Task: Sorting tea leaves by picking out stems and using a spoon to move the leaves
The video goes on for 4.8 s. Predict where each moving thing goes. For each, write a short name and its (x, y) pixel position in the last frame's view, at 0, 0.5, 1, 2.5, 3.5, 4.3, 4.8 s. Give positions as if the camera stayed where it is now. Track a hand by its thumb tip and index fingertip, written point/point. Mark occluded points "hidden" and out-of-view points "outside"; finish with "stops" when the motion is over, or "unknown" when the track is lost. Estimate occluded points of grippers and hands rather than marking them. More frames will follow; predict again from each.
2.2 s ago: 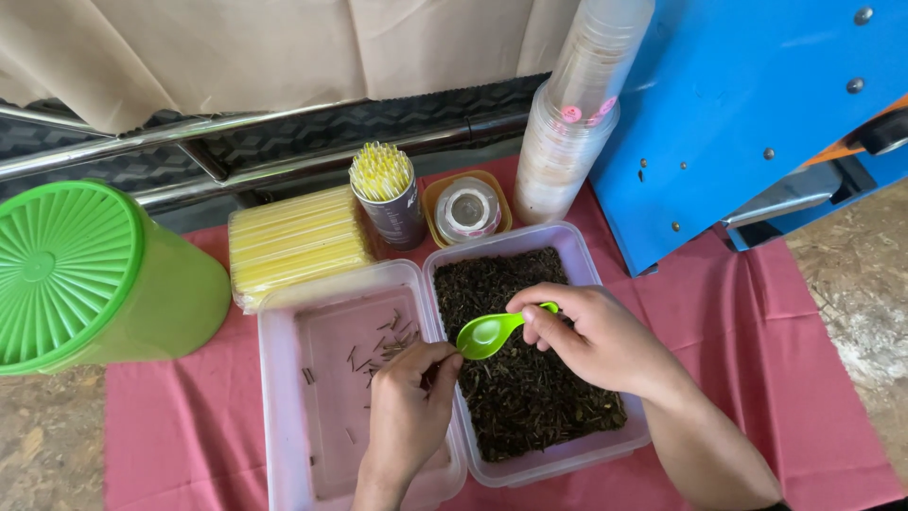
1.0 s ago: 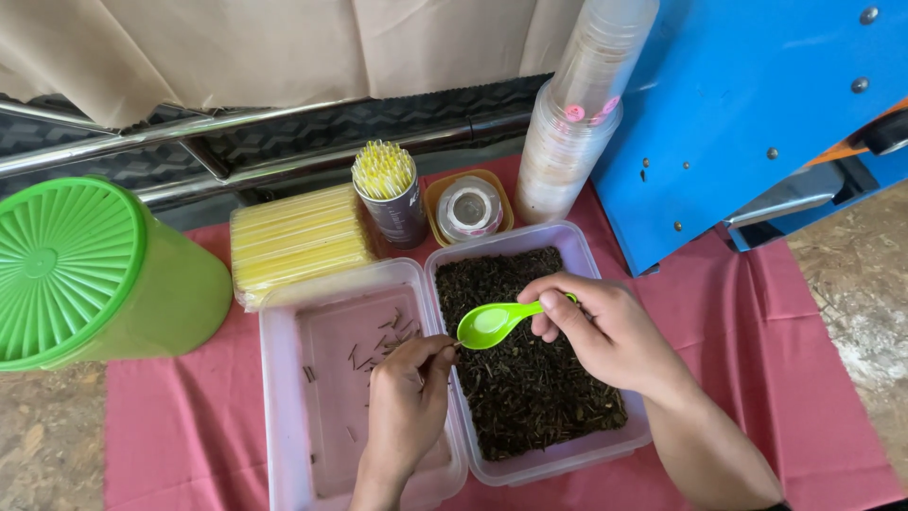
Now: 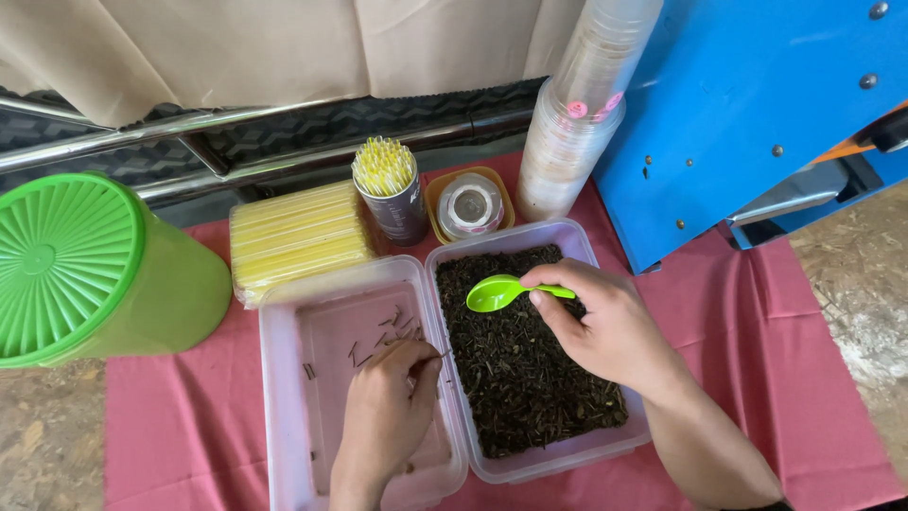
small green plastic spoon: (511, 291) (514, 319) (517, 342) (514, 338) (495, 343) (509, 304) (523, 288)
thin brown tea stem: hidden hidden hidden (500, 359) (470, 361) hidden hidden
left hand: (432, 366)/(440, 365) (394, 370)/(399, 379) (481, 399)/(474, 394) (488, 402)/(498, 357) (463, 363)/(458, 364) (455, 361)/(458, 365) (452, 362)/(455, 366)
right hand: (535, 296)/(526, 282) (530, 312)/(523, 305) (527, 327)/(522, 325) (524, 316)/(519, 321) (510, 332)/(503, 329) (532, 302)/(520, 289) (542, 291)/(531, 279)

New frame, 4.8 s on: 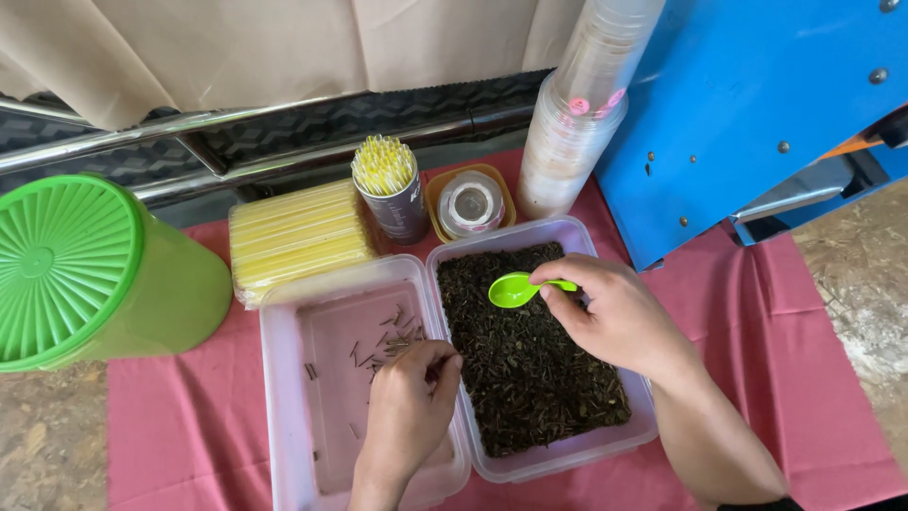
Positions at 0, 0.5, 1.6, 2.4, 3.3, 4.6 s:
small green plastic spoon: (525, 287) (534, 291) (509, 306) (513, 285) (502, 288) (510, 308)
left hand: (454, 361)/(457, 365) (426, 363)/(435, 361) (417, 366)/(415, 377) (402, 370)/(404, 378) (408, 376)/(410, 376) (454, 391)/(454, 350)
right hand: (544, 290)/(532, 278) (550, 283)/(539, 275) (528, 313)/(510, 304) (529, 292)/(516, 281) (523, 306)/(503, 291) (522, 304)/(514, 300)

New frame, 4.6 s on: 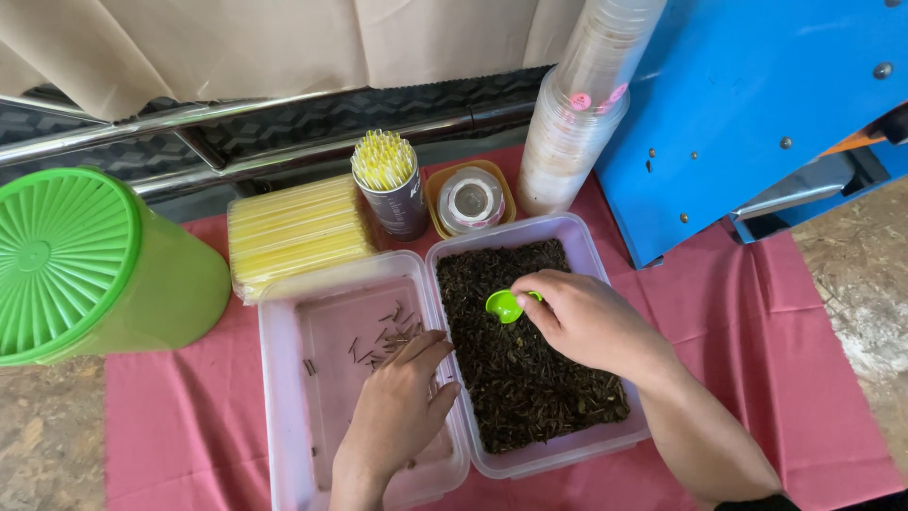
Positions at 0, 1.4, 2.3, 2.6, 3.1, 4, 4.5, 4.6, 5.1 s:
small green plastic spoon: (509, 304) (536, 264) (540, 292) (524, 250) (522, 275) (532, 287) (517, 303) (519, 296) (550, 283)
right hand: (522, 300)/(514, 296) (552, 276)/(538, 260) (554, 283)/(539, 283) (548, 264)/(529, 244) (543, 276)/(523, 265) (551, 281)/(538, 272) (535, 297)/(521, 290) (538, 293)/(524, 284) (565, 276)/(554, 273)

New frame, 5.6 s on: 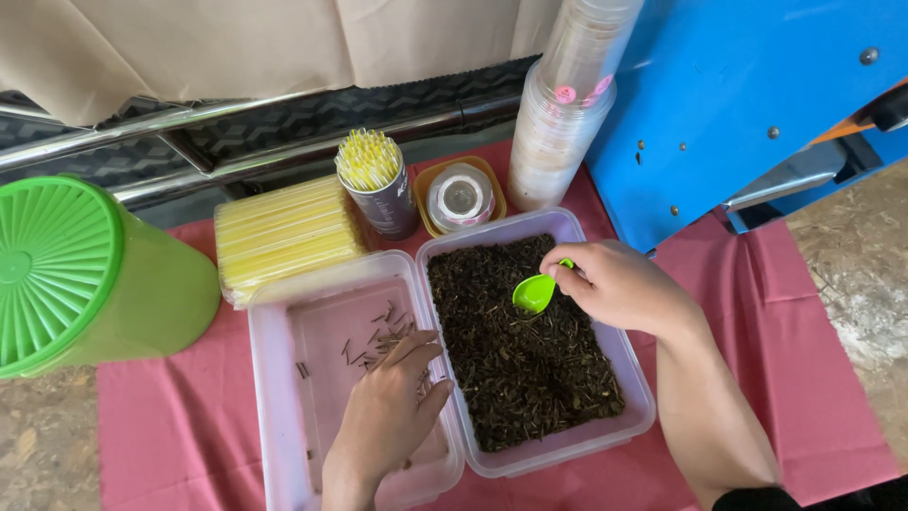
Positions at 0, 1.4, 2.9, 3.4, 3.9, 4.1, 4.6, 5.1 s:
small green plastic spoon: (541, 288) (503, 339) (514, 308) (513, 303) (507, 308) (510, 306) (512, 303) (503, 310)
thin brown tea stem: hidden (480, 364) (444, 369) stops
left hand: (446, 385)/(445, 352) (477, 371)/(464, 381) (444, 374)/(439, 382) (441, 378)/(442, 374) (439, 379)/(445, 370) stops
right hand: (555, 269)/(541, 269) (521, 313)/(507, 320) (525, 294)/(525, 302) (523, 283)/(518, 289) (517, 288)/(506, 289) (522, 284)/(515, 290) (524, 286)/(515, 287) (513, 298)/(506, 302)

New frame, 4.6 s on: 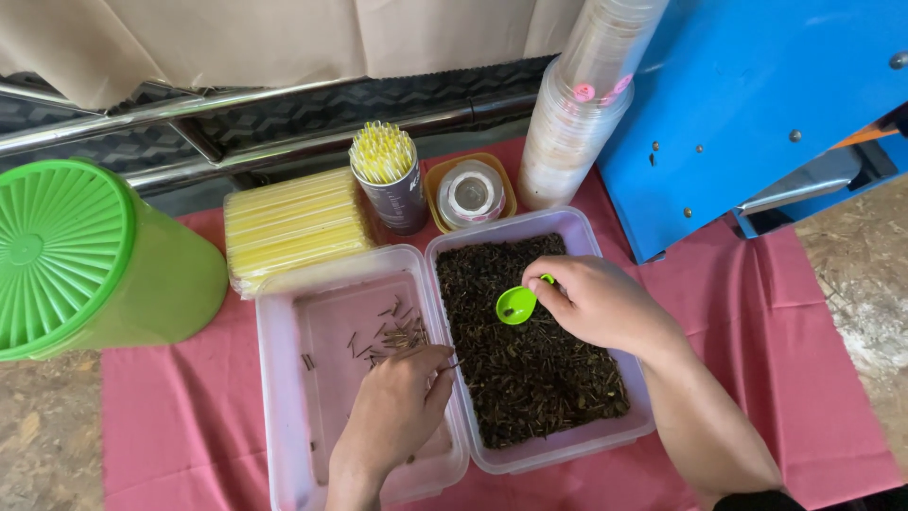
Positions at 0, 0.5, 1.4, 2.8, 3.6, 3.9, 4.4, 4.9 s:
small green plastic spoon: (521, 301) (512, 307) (514, 296) (509, 303) (497, 324) (498, 326) (536, 278) (553, 272)
thin brown tea stem: (451, 366) (451, 368) (425, 353) hidden hidden hidden hidden hidden
thin brown tea stem: (508, 312) (500, 321) (484, 316) (475, 321) (466, 341) (462, 339) (444, 347) hidden
left hand: (448, 373)/(450, 365) (447, 373)/(452, 363) (420, 365)/(426, 365) (414, 346)/(406, 356) (468, 353)/(456, 371) (458, 353)/(450, 371) (444, 355)/(439, 367) (410, 359)/(415, 361)
right hand: (533, 284)/(523, 285) (522, 295)/(515, 299) (535, 271)/(525, 280) (537, 279)/(522, 287) (515, 309)/(505, 311) (516, 308)/(503, 309) (559, 282)/(544, 267) (568, 264)/(560, 262)

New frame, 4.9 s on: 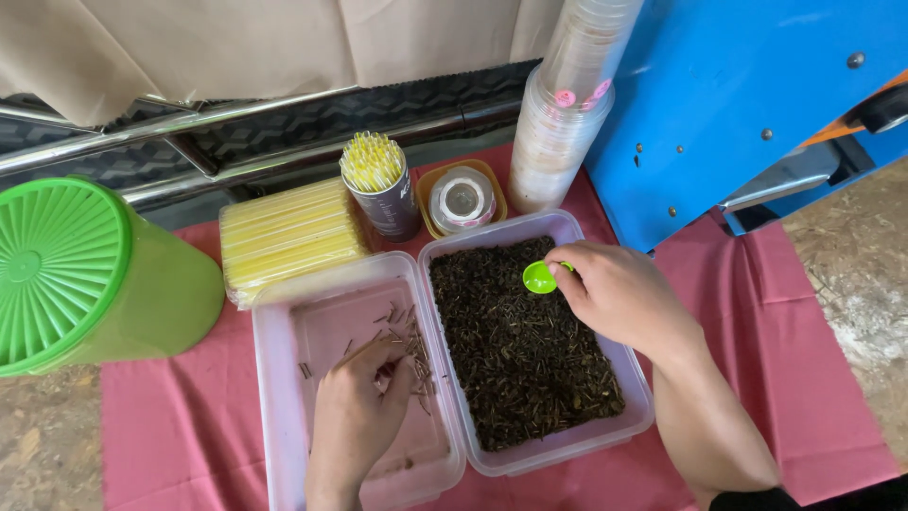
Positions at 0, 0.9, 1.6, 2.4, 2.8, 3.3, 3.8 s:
small green plastic spoon: (543, 275) (535, 295) (540, 281) (516, 293) (515, 306) (501, 304) (501, 314)
left hand: (403, 365)/(409, 366) (401, 365)/(408, 368) (399, 365)/(403, 381) (378, 366)/(374, 379) (391, 367)/(384, 374) (463, 389)/(456, 375) (463, 391)/(455, 377)
right hand: (557, 266)/(550, 265) (546, 277)/(537, 281) (551, 267)/(547, 269) (531, 294)/(517, 288) (527, 300)/(520, 304) (514, 307)/(504, 303) (513, 309)/(506, 310)

